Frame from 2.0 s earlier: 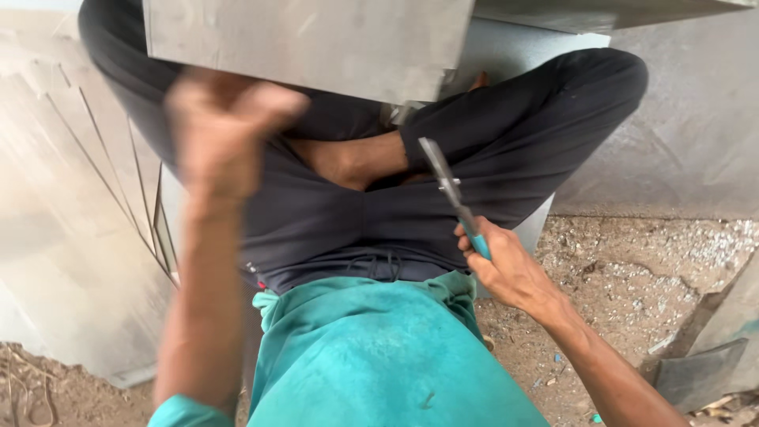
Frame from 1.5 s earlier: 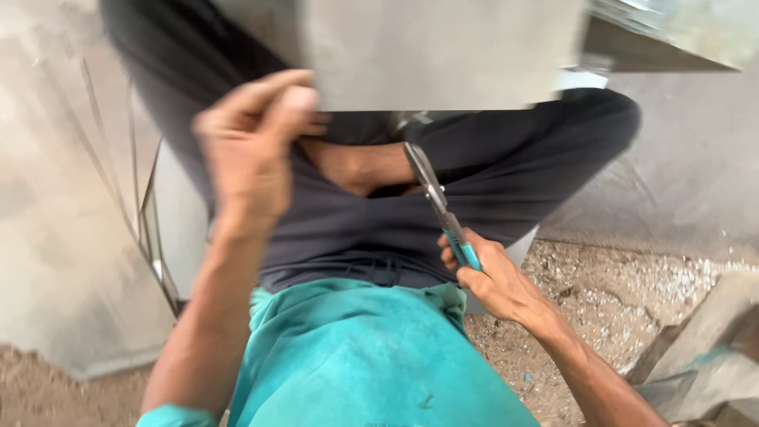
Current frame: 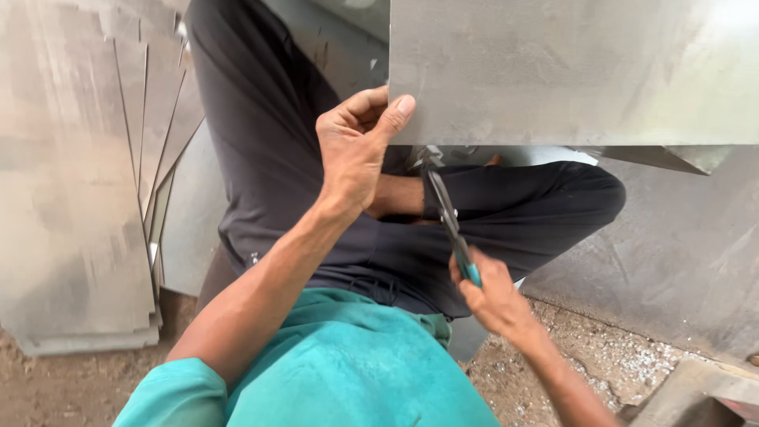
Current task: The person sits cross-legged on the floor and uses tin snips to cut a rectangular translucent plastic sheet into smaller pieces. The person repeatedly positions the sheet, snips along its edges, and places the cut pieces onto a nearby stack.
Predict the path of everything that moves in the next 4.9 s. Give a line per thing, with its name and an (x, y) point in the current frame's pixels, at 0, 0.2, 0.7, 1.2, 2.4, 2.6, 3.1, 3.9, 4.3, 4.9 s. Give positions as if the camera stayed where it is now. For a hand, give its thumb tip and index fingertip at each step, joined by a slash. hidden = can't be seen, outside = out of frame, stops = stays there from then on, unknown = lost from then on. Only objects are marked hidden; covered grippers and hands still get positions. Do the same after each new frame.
tin snips with teal handles: (452, 225) (445, 202) (451, 185) (479, 229) (475, 192) (482, 212) (505, 232) (454, 220) (455, 197) (457, 218)
dull grey metal sheet: (569, 69) (524, 68) (483, 64) (511, 73) (504, 108) (519, 113) (512, 98) (460, 89) (452, 80) (460, 81)
left hand: (406, 103)/(404, 89) (374, 129)/(373, 115) (379, 148)/(362, 128) outside/(375, 35) (417, 74)/(404, 102) (421, 78)/(411, 115) (540, 170)/(533, 162) (416, 147)/(391, 92) (418, 153)/(391, 87) (405, 141)/(394, 119)
right hand: (463, 283)/(457, 271) (472, 266)/(455, 236) (494, 222)/(487, 217) (494, 282)/(492, 284) (499, 240)/(494, 239) (504, 258)/(499, 251) (474, 283)/(468, 263) (462, 280)/(445, 238) (481, 264)/(451, 214) (476, 265)/(472, 261)

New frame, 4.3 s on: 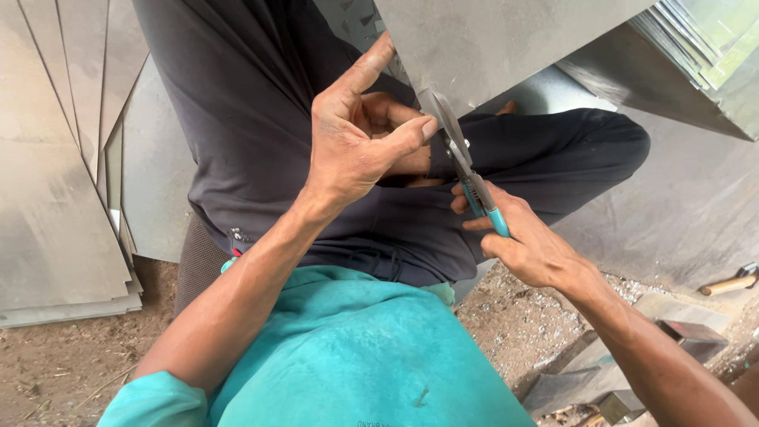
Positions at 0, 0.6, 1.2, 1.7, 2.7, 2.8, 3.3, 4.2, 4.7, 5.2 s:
tin snips with teal handles: (464, 166) (460, 184) (504, 197) (508, 190) (482, 171) (480, 171) (476, 165) (449, 156) (403, 115) (405, 123)
dull grey metal sheet: (498, 42) (474, 34) (487, 20) outside outside outside outside (15, 115) stops
left hand: (429, 123)/(395, 29) (411, 104)/(399, 76) (565, 146)/(557, 137) (567, 139)/(555, 120) outside outside (49, 92)/(69, 104) outside (346, 39)/(353, 25) outside/(321, 3)
right hand: (491, 246)/(457, 184) (479, 237)/(475, 231) (458, 250)/(459, 207) (483, 233)/(470, 223) (456, 222)/(451, 210) (456, 220)/(451, 207) (458, 215)/(450, 203) (435, 218)/(424, 206) (396, 205)/(380, 180) (401, 199)/(397, 194)

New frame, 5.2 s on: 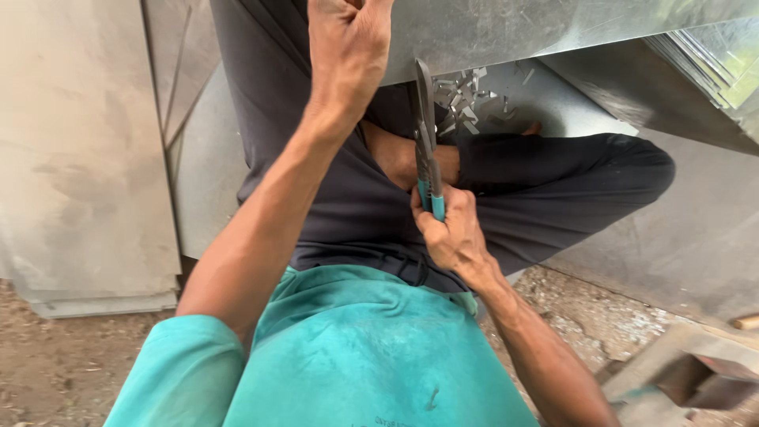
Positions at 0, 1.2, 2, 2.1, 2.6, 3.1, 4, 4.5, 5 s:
tin snips with teal handles: (428, 142) (500, 184) (516, 200) (517, 199) (480, 215) (435, 147) (453, 204) (465, 196) (489, 223)
metal sheet with red spot: (534, 26) (544, 58) (551, 83) (557, 83) (484, 65) (405, 30) (575, 98) (565, 103) (670, 100)
left hand: outside/(361, 34) (503, 123)/(498, 113) (541, 147)/(532, 133) (541, 146)/(533, 133) (478, 93)/(466, 79) (370, 113)/(329, 33) (404, 110)/(402, 94) (428, 133)/(384, 125) outside/(498, 21)
right hand: (423, 213)/(418, 209) (470, 240)/(469, 236) (479, 261)/(472, 237) (481, 260)/(474, 241) (475, 281)/(453, 252) (475, 221)/(444, 186) (469, 285)/(451, 242) (488, 269)/(473, 249) (492, 282)/(487, 277)

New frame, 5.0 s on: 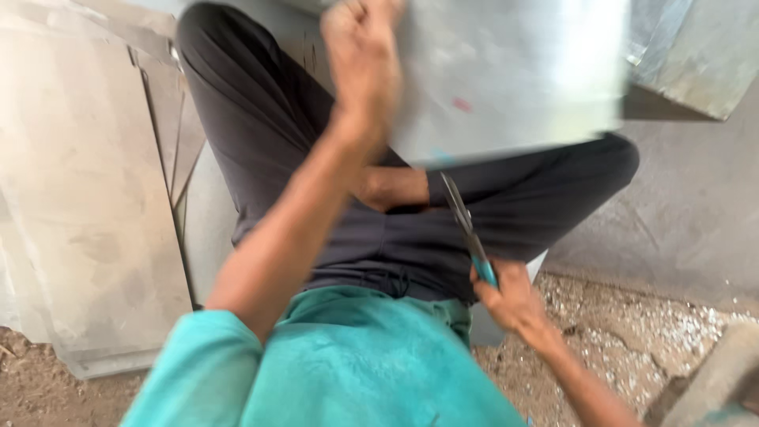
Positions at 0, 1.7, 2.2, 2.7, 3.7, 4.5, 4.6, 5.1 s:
tin snips with teal handles: (468, 228) (485, 195) (480, 231) (445, 192) (499, 220) (454, 213) (443, 197) (439, 179)
metal sheet with red spot: (504, 71) (501, 46) (480, 83) (473, 98) (415, 96) (406, 91) (409, 89) (415, 88)
left hand: outside/(402, 49) (331, 15)/(337, 53) (430, 135)/(438, 138) (388, 142)/(392, 137) (505, 146)/(505, 137) (380, 111)/(366, 101) (382, 142)/(356, 97) (388, 149)/(360, 90)
right hand: (481, 283)/(477, 280) (513, 246)/(509, 249) (487, 291)/(472, 266) (465, 253)/(453, 236) (467, 278)/(458, 255) (464, 280)/(446, 241) (460, 263)/(439, 223) (475, 242)/(457, 223)

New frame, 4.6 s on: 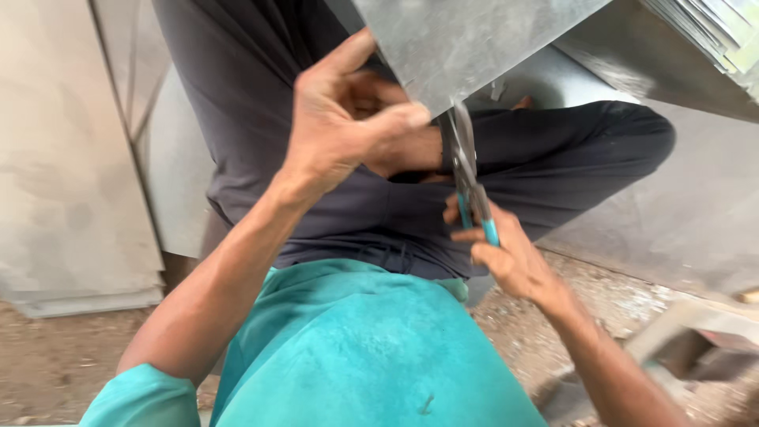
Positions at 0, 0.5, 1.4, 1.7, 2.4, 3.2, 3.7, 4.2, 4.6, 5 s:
tin snips with teal handles: (470, 176) (471, 156) (532, 201) (534, 189) (502, 195) (490, 228) (490, 228) (490, 228) (484, 219) (497, 209)
metal sheet with red spot: (468, 42) (496, 46) outside outside outside outside outside outside outside outside
left hand: (420, 109)/(393, 38) (427, 119)/(399, 30) (581, 141)/(575, 120) (565, 145)/(560, 135) (537, 113)/(528, 106) outside outside (179, 20)/outside (365, 98)/(392, 93) (357, 104)/(381, 105)
right hand: (476, 251)/(456, 200) (500, 235)/(479, 206) (473, 244)/(473, 202) (473, 245)/(475, 206) (477, 241)/(472, 233) (550, 247)/(579, 219) unknown

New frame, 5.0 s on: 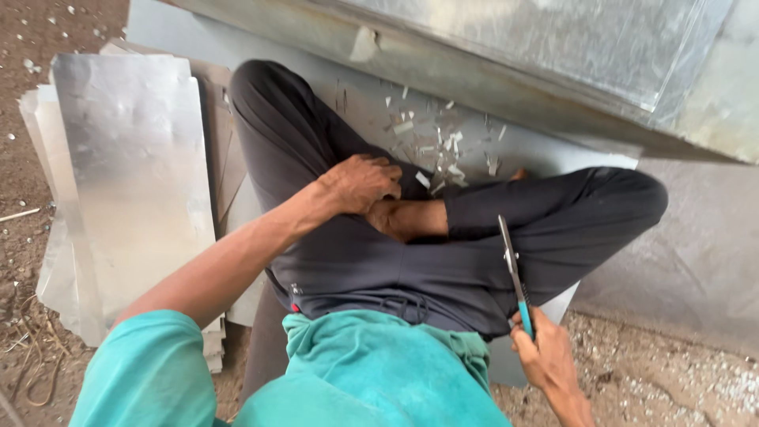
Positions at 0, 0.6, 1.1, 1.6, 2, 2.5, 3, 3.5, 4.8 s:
tin snips with teal handles: (514, 273) (522, 272) (511, 278) (532, 283) (508, 324) (506, 291) (478, 225) (463, 221) (416, 219)
mottled galvanized metal sheet: (534, 36) (534, 36) (534, 36) (534, 36) (534, 36) (534, 36) outside (372, 8) (353, 85)
left hand: (379, 196)/(398, 195) (375, 195)/(391, 199) (356, 195)/(370, 192) (474, 213)/(483, 213) (495, 277)/(489, 305) (499, 245)/(479, 278) outside (341, 92)/(332, 101) (335, 105)/(345, 134)
right hand: (517, 326)/(516, 319) (521, 327)/(518, 320) (509, 327)/(521, 322) (496, 336)/(493, 328) (551, 347)/(544, 332) (521, 265)/(500, 246) (441, 277)/(430, 248) (458, 283)/(444, 264) (438, 271)/(433, 262)

